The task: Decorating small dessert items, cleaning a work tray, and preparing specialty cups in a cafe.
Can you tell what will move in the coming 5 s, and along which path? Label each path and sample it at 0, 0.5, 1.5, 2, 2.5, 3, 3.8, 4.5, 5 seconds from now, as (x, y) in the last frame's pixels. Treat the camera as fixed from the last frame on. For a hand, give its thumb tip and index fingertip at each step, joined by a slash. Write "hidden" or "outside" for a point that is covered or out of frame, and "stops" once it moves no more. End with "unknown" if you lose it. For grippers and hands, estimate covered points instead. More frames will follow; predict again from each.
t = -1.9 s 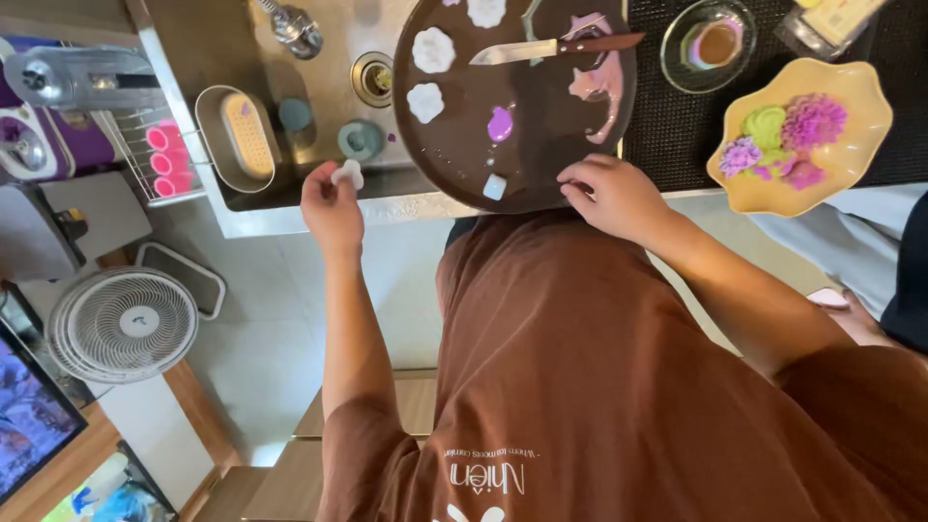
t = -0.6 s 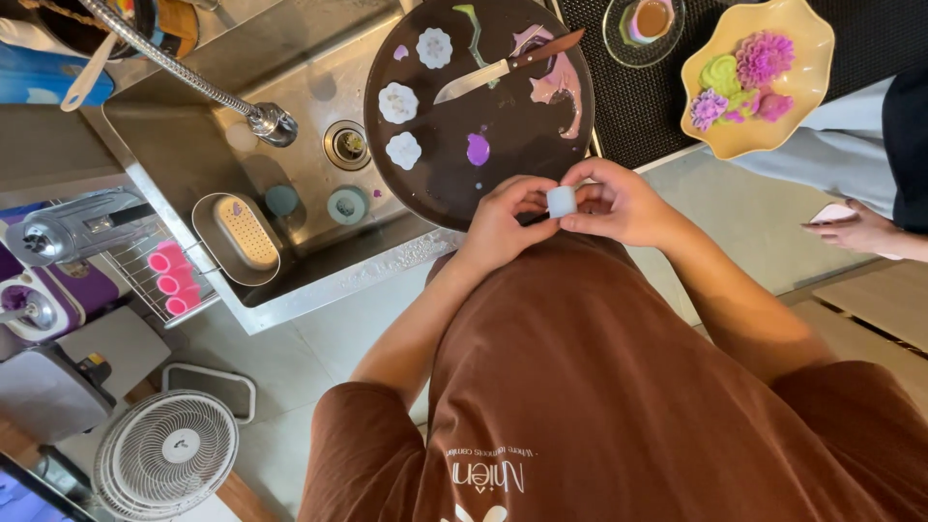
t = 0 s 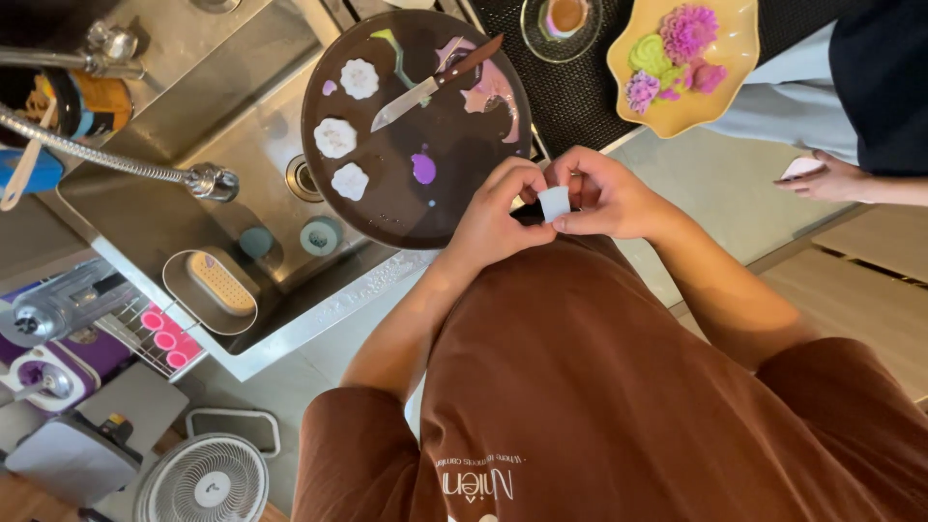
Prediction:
small translucent cube mold: (554, 203) (669, 115) (766, 25) (769, 25) (763, 46) (764, 52) (758, 68) (770, 50) (760, 54)
left hand: (555, 225)/(543, 192) (671, 137)/(668, 97) (744, 44)/outside (741, 35)/(750, 14) (744, 52)/(750, 35) (754, 51)/(755, 35) (763, 54)/(751, 57) (764, 62)/(761, 41) (757, 67)/(755, 48)
right hand: (561, 224)/(563, 188) (664, 144)/(685, 103) (781, 49)/(796, 3) (765, 48)/(816, 9) (791, 54)/(808, 33) (782, 65)/(798, 46) (782, 65)/(790, 53) (792, 56)/(794, 47) (788, 56)/(777, 55)

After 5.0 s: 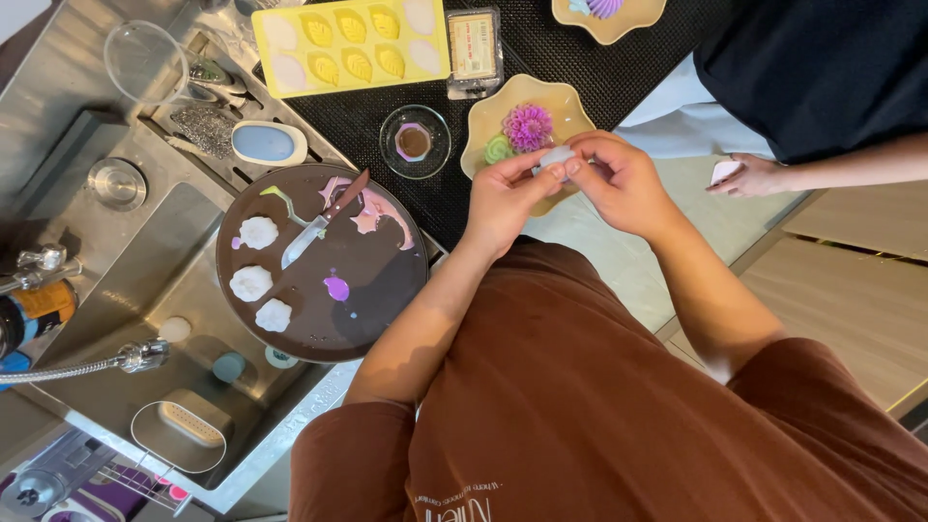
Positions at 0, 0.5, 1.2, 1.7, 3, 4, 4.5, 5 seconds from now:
small translucent cube mold: (555, 160) (561, 161) (567, 157) (560, 161) outside outside (598, 3) (601, 6)
light blue jelly piece: hidden (547, 172) (551, 170) (540, 157) outside outside (597, 6) outside
left hand: (555, 171)/(557, 151) (563, 181)/(555, 147) (554, 182)/(545, 161) (542, 172)/(537, 144) (598, 1)/outside (604, 4)/outside (604, 15)/(600, 5) (611, 11)/(590, 8)
right hand: (571, 163)/(566, 161) (577, 156)/(574, 162) (581, 156)/(587, 150) (570, 169)/(564, 142) (609, 2)/outside (599, 4)/outside (590, 22)/outside (594, 16)/outside

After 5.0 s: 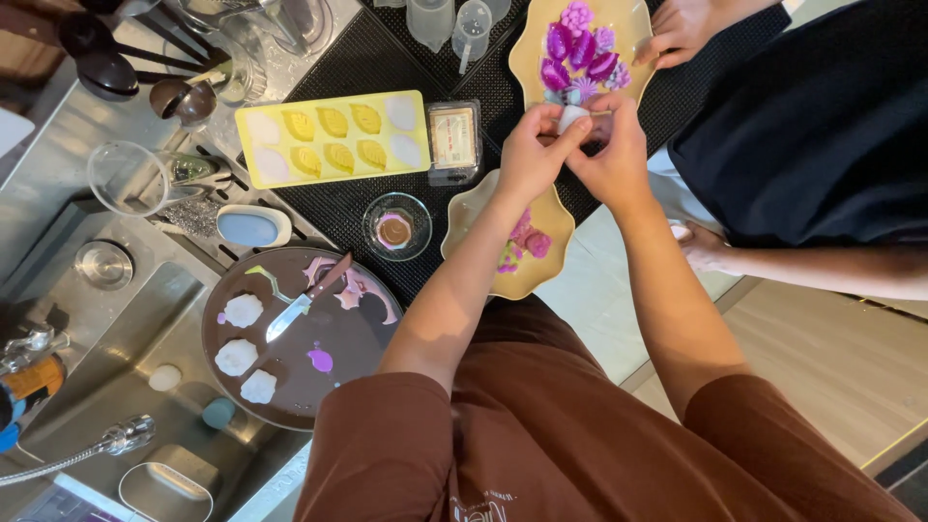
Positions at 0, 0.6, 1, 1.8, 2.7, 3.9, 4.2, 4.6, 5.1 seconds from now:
small translucent cube mold: (573, 120) (550, 165) (546, 207) (479, 264) hidden hidden hidden hidden hidden
light blue jelly piece: (571, 97) (547, 98) (547, 98) (547, 98) hidden hidden hidden hidden hidden
white flower-shaped mold: (244, 310) (244, 310) (244, 310) (244, 310) (244, 310) (244, 310) (244, 310) (235, 306) (219, 416)
white flower-shaped mold: (235, 357) (235, 357) (235, 357) (235, 357) (235, 357) (219, 456) (264, 407) hidden hidden
smaller white flower-shaped mold: (258, 387) (258, 387) (258, 387) (258, 387) (258, 387) (247, 401) (244, 404) hidden hidden
wooden-handled knife: (309, 296) (309, 296) (309, 296) (309, 296) (300, 297) (375, 355) (358, 370) (364, 397) (364, 387)
left hand: (583, 124)/(564, 115) (546, 175)/(554, 146) (547, 224)/(555, 187) (476, 278)/(471, 247) (243, 443)/(227, 439) (228, 477)/(202, 456) (261, 426)/(241, 404) (237, 353)/(190, 328) (215, 445)/(186, 431)
right hand: (565, 133)/(598, 107) (586, 156)/(589, 141) (575, 183)/(574, 171) (540, 132)/(550, 103) (295, 316)/(277, 310) (359, 392)/(364, 384) (348, 405)/(342, 396) (351, 432)/(341, 424) (352, 423)/(360, 407)

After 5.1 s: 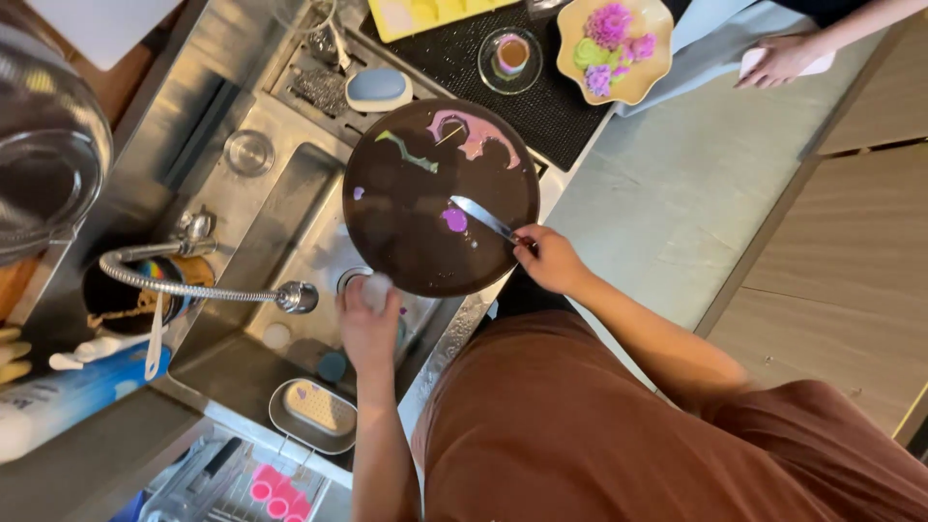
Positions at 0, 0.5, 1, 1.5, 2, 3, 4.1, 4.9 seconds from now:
white flower-shaped mold: (376, 291) (376, 313) hidden hidden hidden hidden hidden hidden
wooden-handled knife: (510, 235) (457, 213) (465, 208) (540, 202) (555, 223) (549, 207) (562, 194) (553, 179)
wooden toothpick: (450, 133) (450, 133) (450, 133) (450, 133) (450, 133) (450, 133) (457, 25) hidden
left hand: (392, 290)/(363, 278) (388, 319)/(363, 310) (372, 307)/(377, 303) (441, 251)/(427, 234) (468, 232)/(458, 207) (470, 226)/(461, 209) (442, 39)/(438, 36) (354, 198)/(337, 216)
right hand: (518, 247)/(519, 235) (467, 225)/(465, 210) (475, 225)/(472, 209) (545, 217)/(548, 206) (562, 242)/(565, 230) (558, 220)/(560, 208) (580, 205)/(575, 193) (570, 184)/(566, 169)

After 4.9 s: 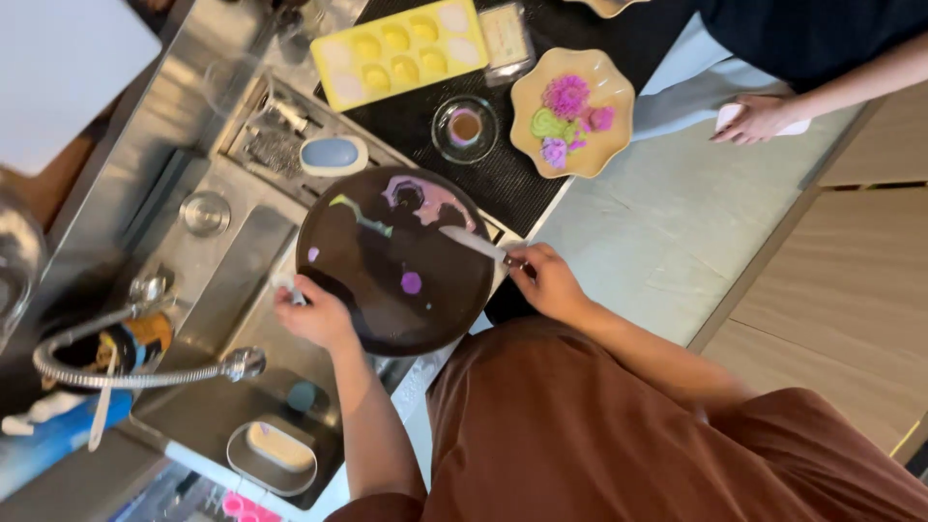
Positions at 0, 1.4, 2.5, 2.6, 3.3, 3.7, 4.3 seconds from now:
wooden-handled knife: (502, 257) (384, 221) stops
round dark brown tray: (396, 261) (309, 397) (322, 396) (325, 395) (329, 375) stops
pink jelly scrap: (434, 200) (434, 200) (302, 327) (305, 323) (280, 420) (279, 449) (279, 449)
purple jelly blob: (410, 283) (410, 283) (410, 283) (410, 283) (375, 327) (357, 349) (369, 323)
left hand: (301, 271)/(286, 285) (307, 483)/(296, 470) (308, 478)/(299, 467) (308, 477)/(298, 466) (320, 442)/(316, 437) (331, 430)/(332, 432) (323, 436)/(320, 432)
right hand: (512, 270)/(510, 254) (309, 348)/(313, 333) (280, 335)/(295, 307) (281, 331)/(296, 303) (241, 485)/(246, 474) (312, 358)/(312, 352) (352, 363)/(346, 355)

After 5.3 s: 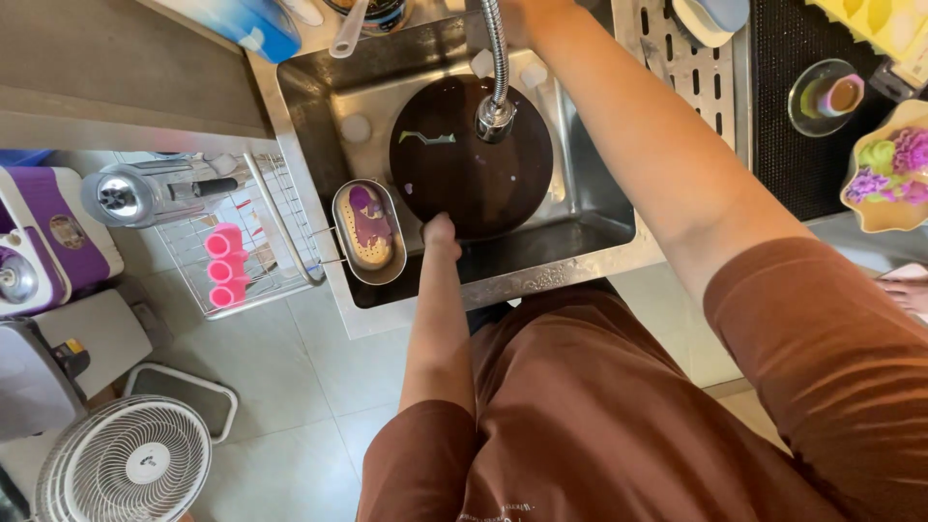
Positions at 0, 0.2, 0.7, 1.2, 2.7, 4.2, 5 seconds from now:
chrome faucet handle: hidden hidden (505, 30) outside hidden hidden hidden
wooden drawer with yellow edge: hidden hidden hidden hidden (471, 501) outside outside
left hand: (445, 212)/(446, 214) (445, 212)/(448, 217) (486, 168)/(478, 158) (548, 279)/(528, 213) outside (449, 411)/(440, 395) outside
right hand: (499, 24)/(503, 6) (506, 55)/(502, 9) (475, 44)/(478, 47) (588, 213)/(616, 132) (449, 511)/(457, 508) outside outside

